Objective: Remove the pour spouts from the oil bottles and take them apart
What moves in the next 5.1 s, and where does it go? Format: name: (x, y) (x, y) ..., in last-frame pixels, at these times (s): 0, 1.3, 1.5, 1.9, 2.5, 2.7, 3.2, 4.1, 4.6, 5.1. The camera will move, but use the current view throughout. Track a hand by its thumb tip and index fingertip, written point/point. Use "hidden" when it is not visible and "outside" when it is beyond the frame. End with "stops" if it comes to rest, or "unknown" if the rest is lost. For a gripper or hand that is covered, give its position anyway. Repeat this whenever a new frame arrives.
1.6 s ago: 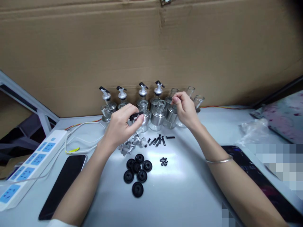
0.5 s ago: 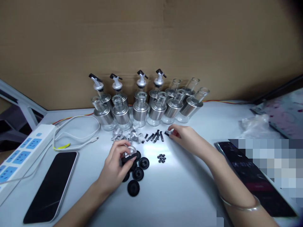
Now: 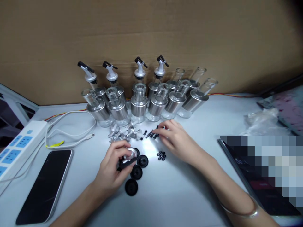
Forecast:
silver pour spout with black stopper: (131, 154) (132, 156) (132, 155) (132, 155) (134, 156) (132, 157) (131, 163) (134, 172) (139, 176) (134, 173)
black plastic spout lever: (129, 163) (131, 164) (131, 163) (132, 164) (135, 161) (136, 156) (137, 157) (142, 168) (146, 165) (161, 133)
bunch of black plastic levers: (153, 133) (158, 136) (157, 136) (156, 136) (157, 138) (158, 137) (154, 139) stops
left hand: (128, 157)/(131, 156) (131, 159)/(134, 157) (131, 158)/(134, 157) (132, 158)/(134, 156) (132, 157)/(136, 154) (134, 157)/(136, 155) (137, 168)/(134, 163) (151, 186)/(133, 175) (150, 182)/(134, 178) (145, 176)/(132, 175)
right hand: (160, 135)/(152, 134) (157, 142)/(155, 129) (156, 142)/(155, 130) (156, 145)/(154, 126) (152, 141)/(151, 130) (153, 141)/(151, 128) (137, 173)/(136, 151) (136, 174)/(138, 157) (145, 162)/(146, 166) (163, 132)/(162, 137)

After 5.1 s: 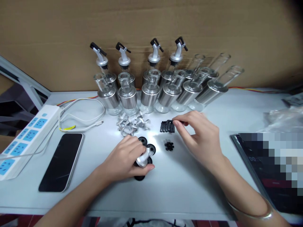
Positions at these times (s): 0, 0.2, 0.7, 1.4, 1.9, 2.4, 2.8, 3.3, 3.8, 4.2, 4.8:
silver pour spout with black stopper: (143, 158) (142, 158) (142, 158) (143, 150) (146, 149) (148, 149) (146, 147) (141, 141) stops
black plastic spout lever: (172, 122) (177, 115) (170, 124) hidden hidden hidden hidden hidden hidden hidden hidden
small black spout cap: hidden hidden hidden (150, 140) (155, 144) hidden hidden hidden (168, 135) stops
left hand: (154, 162)/(140, 160) (153, 161)/(140, 160) (152, 161)/(140, 159) (149, 157)/(147, 147) (149, 155)/(150, 141) (149, 153)/(150, 142) (144, 147)/(147, 143) (141, 142)/(140, 136) stops
right hand: (175, 121)/(173, 126) (180, 118)/(175, 118) (176, 123)/(173, 126) (167, 128)/(164, 131) (156, 143)/(153, 147) (157, 142)/(164, 154) (162, 138)/(169, 151) (172, 130)/(169, 135) (181, 124)/(176, 125) (176, 134)/(169, 134) (176, 136)/(173, 139)

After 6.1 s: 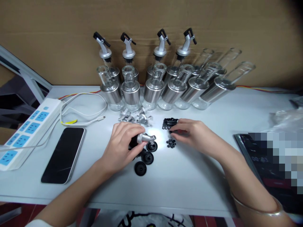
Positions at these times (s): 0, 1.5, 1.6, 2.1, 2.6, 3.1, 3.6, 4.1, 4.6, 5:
small black spout cap: (170, 132) (168, 144) (168, 144) (168, 144) hidden hidden hidden hidden hidden hidden
cluster of small black caps: (171, 143) (171, 143) (171, 143) (172, 145) (171, 146) (170, 145) (171, 149) stops
left hand: (144, 139)/(145, 132) (146, 142)/(147, 134) (146, 142)/(147, 133) (146, 142)/(147, 133) (146, 142)/(147, 134) (146, 142)/(147, 134) (146, 141)/(147, 134) (146, 142)/(147, 134) (147, 142)/(147, 134) (149, 146)/(150, 134)
right hand: (173, 132)/(169, 133) (182, 138)/(166, 145) (182, 137)/(167, 142) (180, 138)/(168, 143) (178, 148)/(168, 143) (164, 151)/(163, 145) (168, 143)/(168, 144) (170, 136)/(161, 127) (174, 137)/(168, 133) (165, 141)/(159, 137)

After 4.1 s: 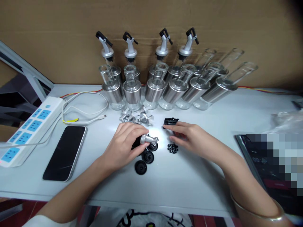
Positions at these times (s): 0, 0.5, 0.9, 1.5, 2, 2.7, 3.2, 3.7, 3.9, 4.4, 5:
silver pour spout with black stopper: (148, 139) (147, 139) (148, 140) (150, 143) (150, 143) (152, 144) (151, 147) stops
left hand: (147, 141)/(148, 133) (147, 141)/(148, 133) (150, 145)/(151, 133) (150, 149)/(153, 136) (144, 145)/(154, 136) (149, 150)/(157, 138) (153, 153)/(156, 140) (153, 153)/(155, 139) (154, 154)/(156, 138) (155, 155)/(156, 140) (154, 152)/(153, 139)
right hand: (171, 135)/(162, 127) (174, 136)/(168, 132) (166, 140)/(160, 136) (153, 153)/(155, 155) (156, 147)/(157, 144) (155, 147)/(156, 144) (155, 148)/(156, 146) (155, 148)/(156, 145) (155, 149)/(157, 148) (157, 150)/(157, 149) (157, 148)/(155, 149)

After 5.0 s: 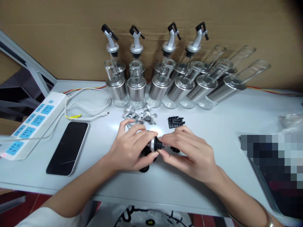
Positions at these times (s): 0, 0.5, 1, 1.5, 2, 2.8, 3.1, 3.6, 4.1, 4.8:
silver pour spout with black stopper: (154, 144) (154, 142) (154, 145) (154, 145) (154, 146) (157, 144) (156, 150) (154, 149) (152, 150) (155, 146)
left hand: (158, 150)/(157, 137) (159, 153)/(157, 132) (161, 157)/(156, 136) (161, 160)/(155, 138) (163, 162)/(157, 137) (159, 154)/(161, 134) (161, 159)/(159, 142) (164, 161)/(155, 143) (161, 161)/(155, 148) (156, 152)/(159, 139)
right hand: (161, 146)/(160, 147) (165, 145)/(161, 149) (165, 145)/(164, 153) (164, 143)/(156, 143) (169, 146)/(163, 154) (161, 146)/(159, 146) (158, 148)/(159, 152) (157, 150)/(165, 157) (157, 155)/(160, 157) (154, 152)/(155, 143)

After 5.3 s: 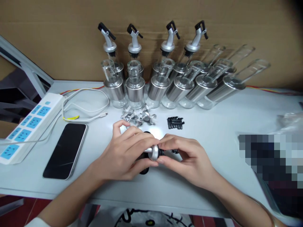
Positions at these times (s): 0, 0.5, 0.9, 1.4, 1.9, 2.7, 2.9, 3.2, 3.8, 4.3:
silver pour spout with black stopper: (154, 152) (153, 152) (151, 153) (150, 144) (153, 148) (149, 150) (149, 150) stops
left hand: (160, 161)/(159, 143) (159, 164)/(156, 143) (161, 167)/(156, 145) (156, 154)/(155, 138) (156, 155)/(156, 141) (159, 162)/(154, 144) (159, 161)/(154, 144) (157, 154)/(153, 142) stops
right hand: (156, 158)/(159, 156) (160, 158)/(160, 160) (164, 155)/(158, 163) (162, 152)/(159, 156) (157, 149)/(157, 147) (157, 156)/(156, 151) (158, 156)/(155, 153) (163, 155)/(161, 157) (160, 150)/(159, 150) (159, 151)/(159, 147)

